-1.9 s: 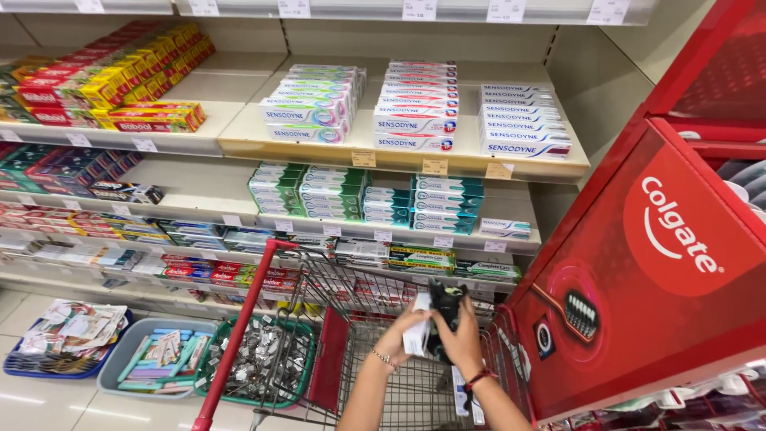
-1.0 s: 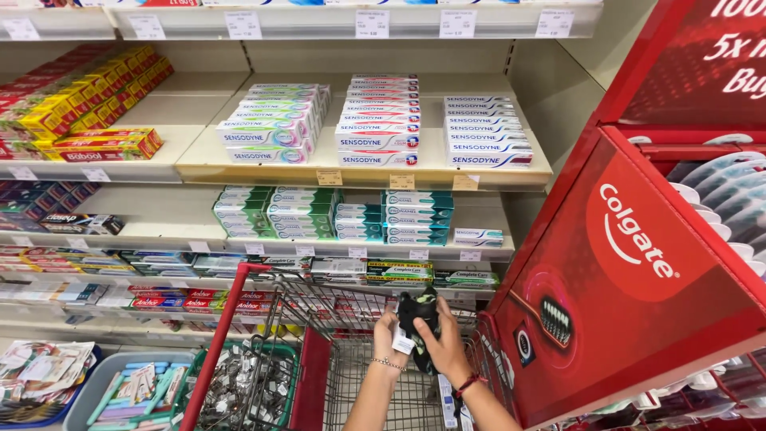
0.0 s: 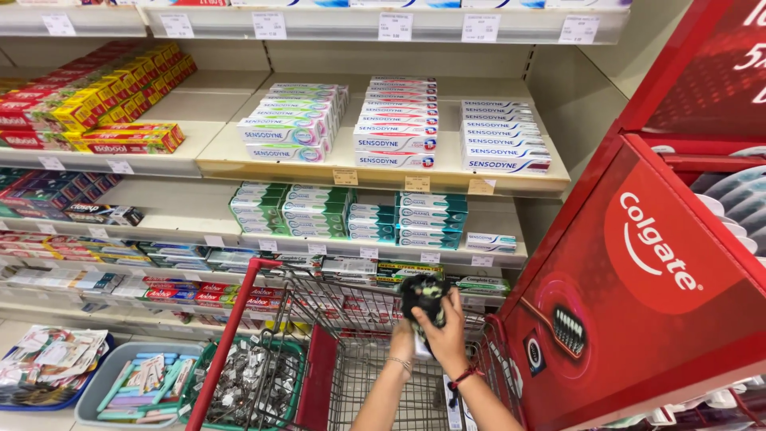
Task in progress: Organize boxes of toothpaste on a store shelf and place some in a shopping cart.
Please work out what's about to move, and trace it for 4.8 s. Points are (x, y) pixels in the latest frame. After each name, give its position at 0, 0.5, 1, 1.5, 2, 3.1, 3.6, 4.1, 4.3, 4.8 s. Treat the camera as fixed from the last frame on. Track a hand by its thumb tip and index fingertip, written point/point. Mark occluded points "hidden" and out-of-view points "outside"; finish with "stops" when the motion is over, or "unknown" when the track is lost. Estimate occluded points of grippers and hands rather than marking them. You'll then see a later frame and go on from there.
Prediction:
black patterned cloth: (424, 297) (430, 304) (444, 299) (420, 423) stops
white Sensodyne toothpaste box: (423, 339) (422, 350) (424, 361) (419, 353) (461, 264) (516, 116) (510, 111) (505, 126) stops
left hand: (406, 316)/(422, 315) (409, 322)/(428, 327) (415, 336)/(432, 360) (413, 330)/(419, 337) (449, 263)/(447, 231) (475, 136)/(471, 101) (472, 129)/(469, 104) (471, 128)/(456, 110) (481, 133)/(462, 111) (432, 347)/(440, 331)
right hand: (416, 306)/(433, 296) (421, 311)/(439, 307) (433, 301)/(447, 298) (462, 319)/(447, 333) (492, 278)/(467, 276) (564, 131)/(566, 111) (575, 122)/(554, 112) (579, 124)/(568, 110) (574, 143)/(571, 115) (475, 341)/(472, 330)

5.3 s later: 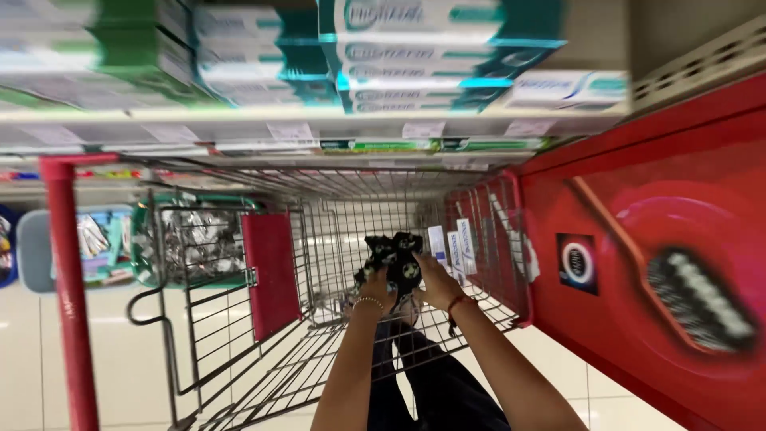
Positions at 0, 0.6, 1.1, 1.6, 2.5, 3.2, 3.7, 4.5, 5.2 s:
black patterned cloth: (394, 262) (402, 261) (472, 257) (462, 272) (533, 350) outside outside outside outside
white Sensodyne toothpaste box: (437, 245) (437, 245) (432, 246) (429, 256) (430, 281) (426, 271) (396, 277) (367, 232) (373, 256)
left hand: (396, 293)/(382, 264) (399, 302)/(402, 290) (417, 254)/(440, 224) (410, 251)/(419, 234) (417, 308)/(411, 281) (371, 267)/(400, 267) (383, 239)/(416, 231) (356, 222)/(328, 197) (360, 251)/(303, 230)
right hand: (413, 293)/(414, 251) (400, 297)/(397, 256) (466, 279)/(479, 253) (461, 282)/(472, 271) (479, 296)/(491, 265) (517, 327)/(521, 272) (412, 393)/(428, 337) (400, 406)/(435, 313) (449, 292)/(463, 254)

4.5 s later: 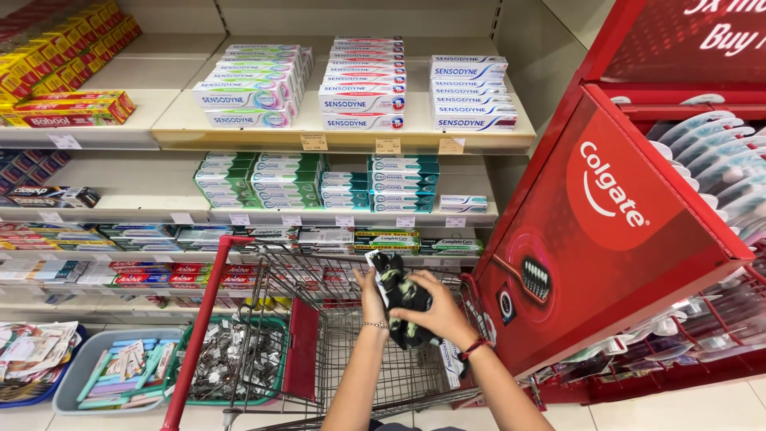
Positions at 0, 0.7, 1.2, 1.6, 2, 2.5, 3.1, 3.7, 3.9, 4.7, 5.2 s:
black patterned cloth: (403, 302) (424, 305) (428, 378) (428, 378) (428, 378) (428, 378) (428, 378) (428, 378) (428, 378) (403, 342) (407, 357)
white Sensodyne toothpaste box: (377, 279) (381, 281) (415, 237) (479, 144) (508, 48) (486, 54) (479, 65) (479, 73) stops
left hand: (372, 269)/(357, 269) (375, 280)/(346, 275) (400, 249)/(376, 231) (447, 153)/(426, 121) (454, 81)/(454, 42) (448, 79)/(440, 50) (445, 80)/(436, 58) (449, 86)/(431, 56) (463, 101)/(445, 54) (398, 377)/(389, 362) (389, 386)/(384, 377)
right hand: (393, 317)/(407, 280) (418, 295)/(425, 283) (442, 251)/(454, 224) (511, 163)/(532, 139) (560, 77)/(567, 46) (555, 69)/(536, 55) (544, 75)/(522, 65) (546, 82)/(548, 59) (550, 95)/(563, 58) (422, 362)/(422, 328) (412, 378)/(407, 375)

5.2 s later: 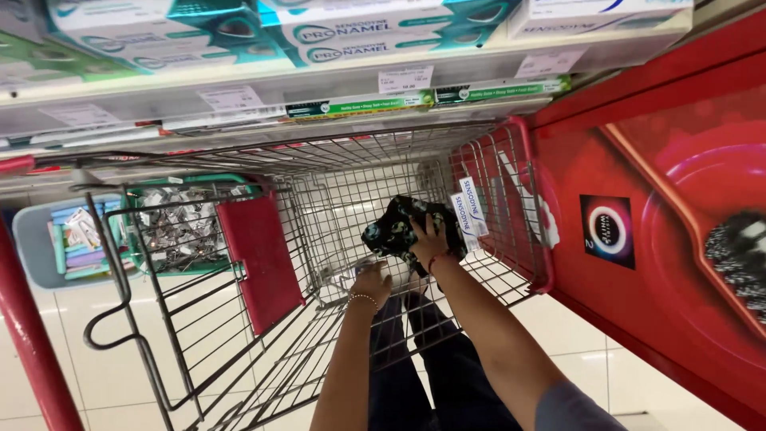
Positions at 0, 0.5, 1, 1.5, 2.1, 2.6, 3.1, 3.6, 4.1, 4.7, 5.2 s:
black patterned cloth: (410, 232) (433, 257) (479, 250) (479, 243) (482, 247) (364, 323) outside outside hidden hidden hidden
white Sensodyne toothpaste box: (463, 220) (463, 220) (463, 220) (459, 208) (451, 236) (339, 290) (279, 289) (346, 292) (211, 215) (127, 223) (82, 180)
left hand: (390, 278)/(383, 262) (420, 252)/(428, 257) (440, 219)/(445, 185) (444, 211)/(461, 193) (449, 247)/(457, 227) (351, 295)/(352, 269) (323, 271)/(298, 254) (328, 300)/(313, 217) (229, 282)/(223, 190) (122, 294)/(253, 164) (160, 194)/(248, 177)
right hand: (418, 262)/(412, 257) (433, 269)/(436, 233) (479, 257)/(495, 240) (482, 249)/(495, 232) (479, 251)/(492, 229) (385, 309)/(375, 274) (367, 310)/(357, 275) (490, 147)/(513, 99) (345, 254)/(368, 195) outside outside

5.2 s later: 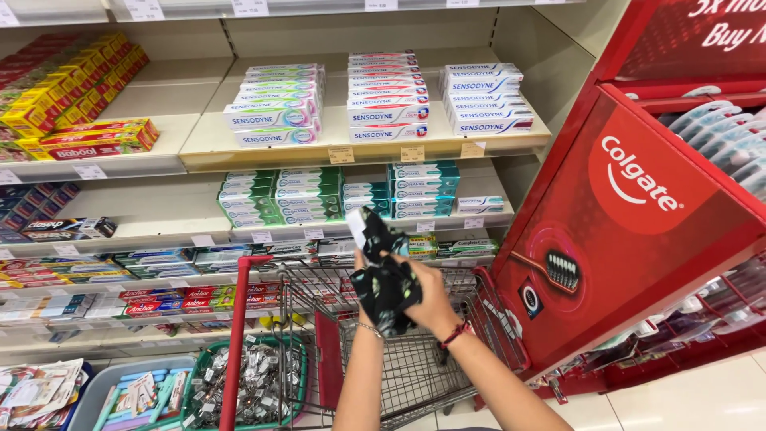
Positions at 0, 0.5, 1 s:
black patterned cloth: (385, 278) (420, 255) (449, 351)
white Sensodyne toothpaste box: (359, 233) (408, 233) (410, 240)
left hand: (358, 251)/(385, 246) (407, 262)/(408, 253) (408, 255)/(394, 233)
right hand: (392, 285)/(386, 249) (422, 248)/(429, 231) (439, 330)/(435, 303)

